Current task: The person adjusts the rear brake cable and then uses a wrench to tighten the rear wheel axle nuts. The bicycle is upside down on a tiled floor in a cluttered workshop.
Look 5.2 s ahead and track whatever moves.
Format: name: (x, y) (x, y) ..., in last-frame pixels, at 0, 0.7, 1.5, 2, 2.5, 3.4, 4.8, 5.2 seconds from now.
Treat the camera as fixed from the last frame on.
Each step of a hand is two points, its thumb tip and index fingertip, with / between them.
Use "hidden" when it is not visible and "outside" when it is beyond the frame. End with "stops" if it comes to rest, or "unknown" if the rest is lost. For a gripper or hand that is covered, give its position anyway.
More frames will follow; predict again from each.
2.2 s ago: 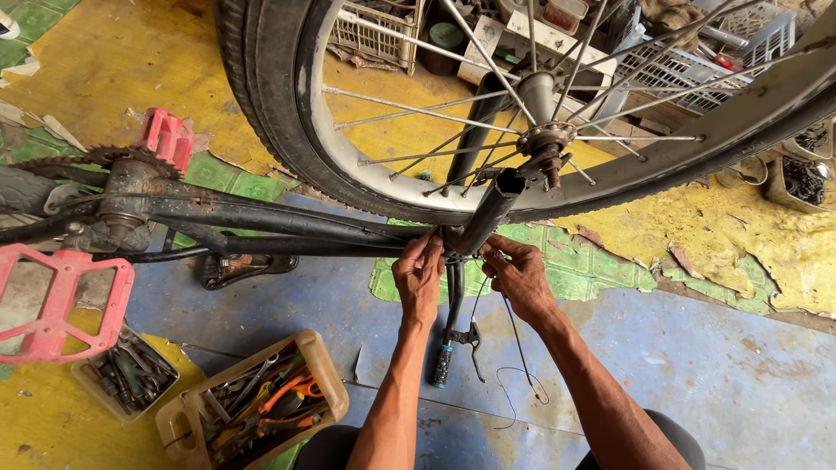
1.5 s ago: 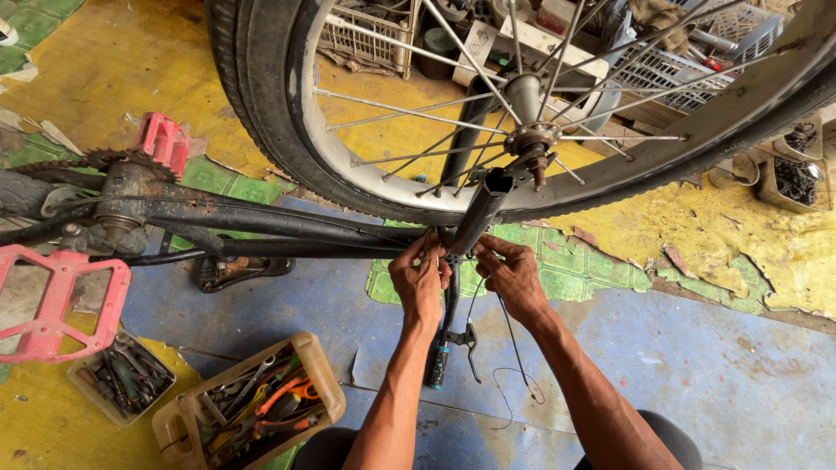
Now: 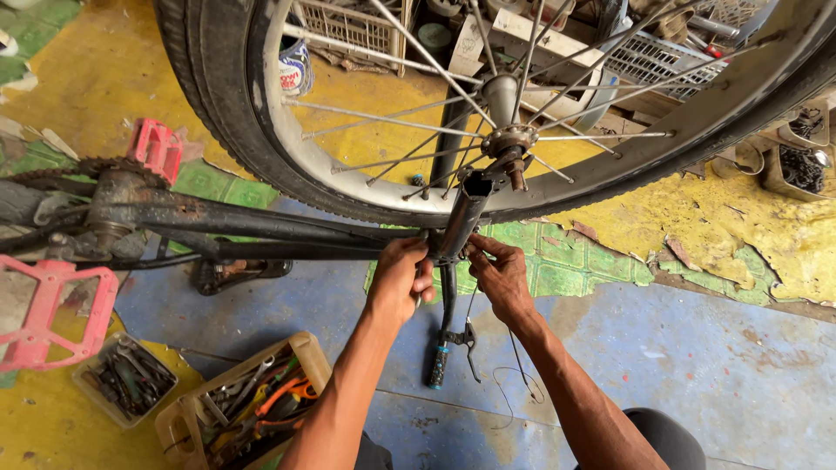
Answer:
small steel wrench: (419, 295) hidden hidden hidden hidden (424, 286) hidden (414, 267)
left hand: (424, 243)/(425, 245) (421, 246)/(425, 232) (425, 240)/(429, 232) (422, 240)/(424, 229) (422, 239)/(422, 224) (424, 242)/(424, 240) (420, 239)/(416, 223) (421, 240)/(418, 225)

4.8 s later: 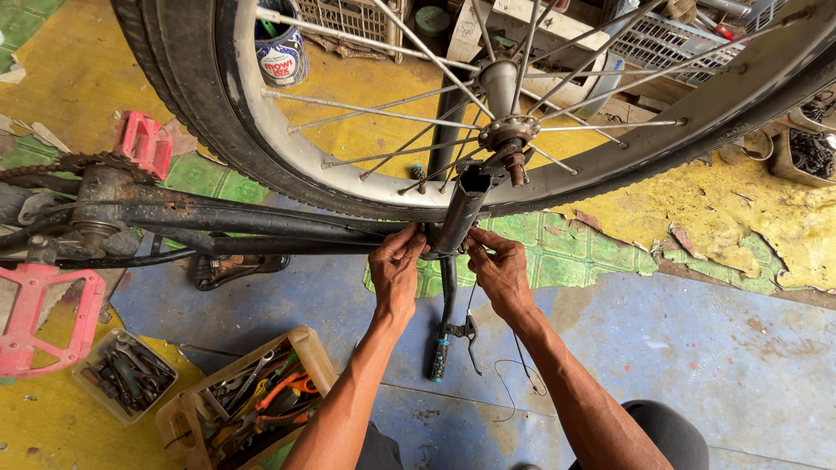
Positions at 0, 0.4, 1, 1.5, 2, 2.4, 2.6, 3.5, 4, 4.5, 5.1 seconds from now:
black brake caliper with cable: (470, 231) (470, 233) (470, 233) (472, 232) (469, 234) (470, 231) (471, 231) (473, 242) (471, 250) (476, 247) (474, 235)
left hand: (422, 237)/(418, 221) (423, 238)/(419, 222) (425, 237)/(424, 223) (421, 225)/(422, 232) (421, 226)/(422, 230) (418, 213)/(419, 231) (416, 214)/(420, 233) (419, 218)/(424, 231) (422, 219)/(427, 229) (427, 219)/(428, 221) (422, 213)/(425, 232)

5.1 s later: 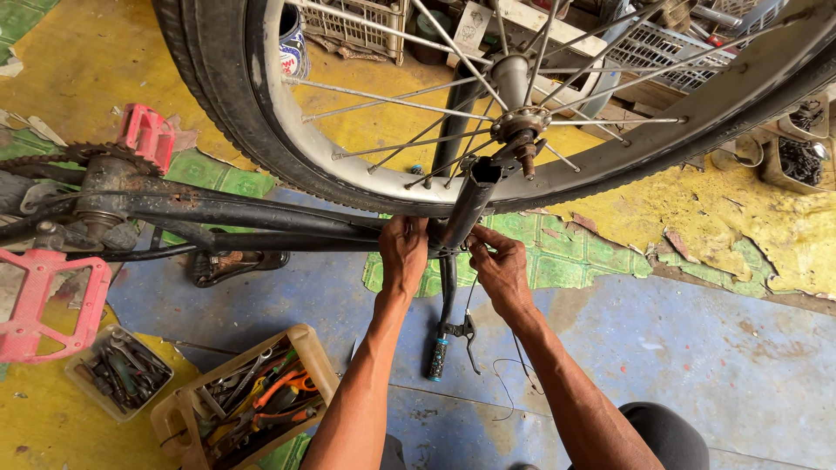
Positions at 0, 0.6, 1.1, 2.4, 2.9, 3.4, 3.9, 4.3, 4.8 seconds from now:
black brake caliper with cable: (473, 231) (472, 229) (472, 229) (473, 225) (459, 220) (471, 220) (461, 221) (453, 216) (462, 214)
right hand: (468, 240)/(464, 227) (468, 238)/(466, 224) (466, 238)/(463, 224) (478, 244)/(476, 227) (458, 217)/(460, 230) (467, 223)/(465, 234) (456, 223)/(455, 231) (453, 215)/(454, 223) (462, 210)/(466, 224)

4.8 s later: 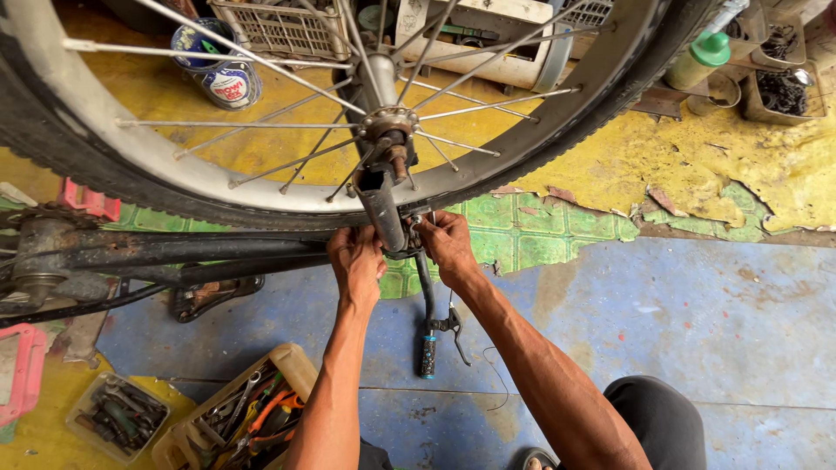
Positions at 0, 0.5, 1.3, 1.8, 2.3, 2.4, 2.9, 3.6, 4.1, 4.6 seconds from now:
left hand: (371, 221)/(371, 233) (358, 233)/(356, 241) (360, 227)/(362, 239) (362, 230)/(359, 244) (364, 234)/(367, 243) (364, 234)/(369, 245) (364, 230)/(360, 241) (365, 231)/(363, 245) (366, 234)/(359, 241) (364, 227)/(365, 240)
right hand: (414, 221)/(419, 234) (405, 225)/(403, 234) (416, 236)/(413, 243) stops

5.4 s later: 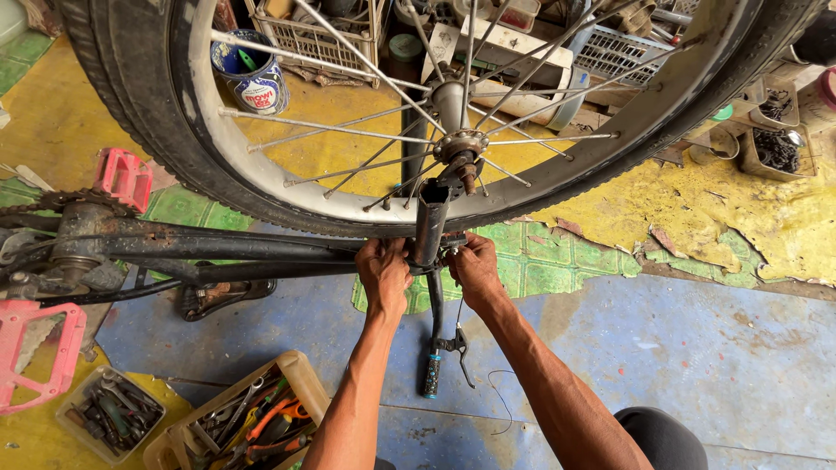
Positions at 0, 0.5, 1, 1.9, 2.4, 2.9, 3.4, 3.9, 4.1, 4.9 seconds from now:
black brake caliper with cable: (451, 247) (453, 242) (453, 245) (492, 280) (494, 290) (505, 307) (512, 283) stops
small steel wrench: hidden hidden hidden (434, 276) (436, 281) (444, 283) (456, 282) stops
small open-end spanner: hidden hidden hidden (507, 281) (514, 289) (521, 302) (525, 290) stops
left hand: (401, 233)/(398, 246) (400, 231)/(402, 242) (394, 232)/(391, 248) (440, 276)/(441, 292) (453, 278)/(452, 292) (464, 280)/(464, 294) (478, 281)/(478, 285) (480, 285)/(477, 275) (480, 285)/(477, 270) (474, 281)/(474, 272)
right hand: (452, 249)/(441, 245) (452, 247)/(447, 249) (451, 244)/(446, 246) (486, 285)/(477, 296) (491, 291)/(482, 295) (499, 299)/(492, 298) (505, 294)/(493, 304) (509, 288)/(493, 296) stops

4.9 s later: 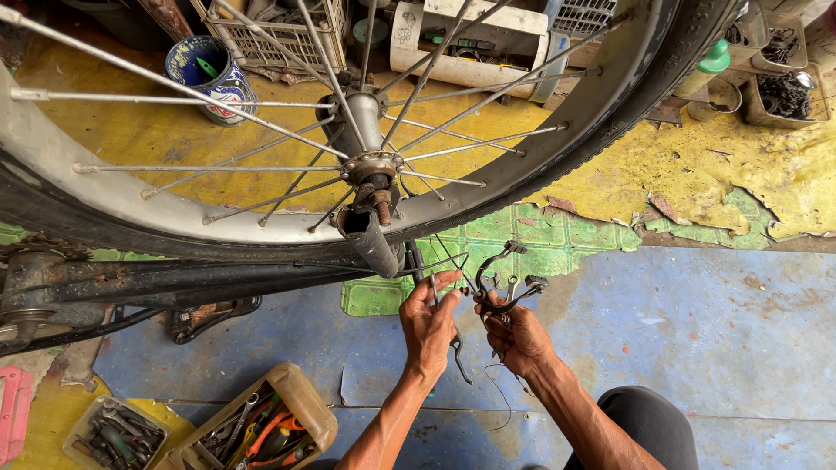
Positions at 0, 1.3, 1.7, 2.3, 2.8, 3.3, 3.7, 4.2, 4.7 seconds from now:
black brake caliper with cable: (499, 282) (504, 292) (506, 303) (506, 299) (506, 281) (502, 284) (502, 280) stops
small steel wrench: (434, 290) (444, 291) (441, 293) (435, 292) (446, 289) (443, 291) (449, 289) (452, 294) (447, 297)
left hand: (454, 292)/(454, 282) (461, 295)/(462, 294) (458, 292)/(459, 309) (450, 288)/(456, 301) (468, 294)/(462, 295) (463, 291)/(461, 299) (466, 298)/(464, 295) (468, 302)/(466, 298) (463, 300)/(461, 302)
right hand: (496, 291)/(481, 299) (498, 296)/(486, 304) (500, 301)/(491, 301) (497, 299)/(486, 304) (497, 296)/(488, 308) (496, 299)/(489, 309) (497, 297)/(489, 309) (502, 300)/(495, 311) (502, 293)/(497, 305)

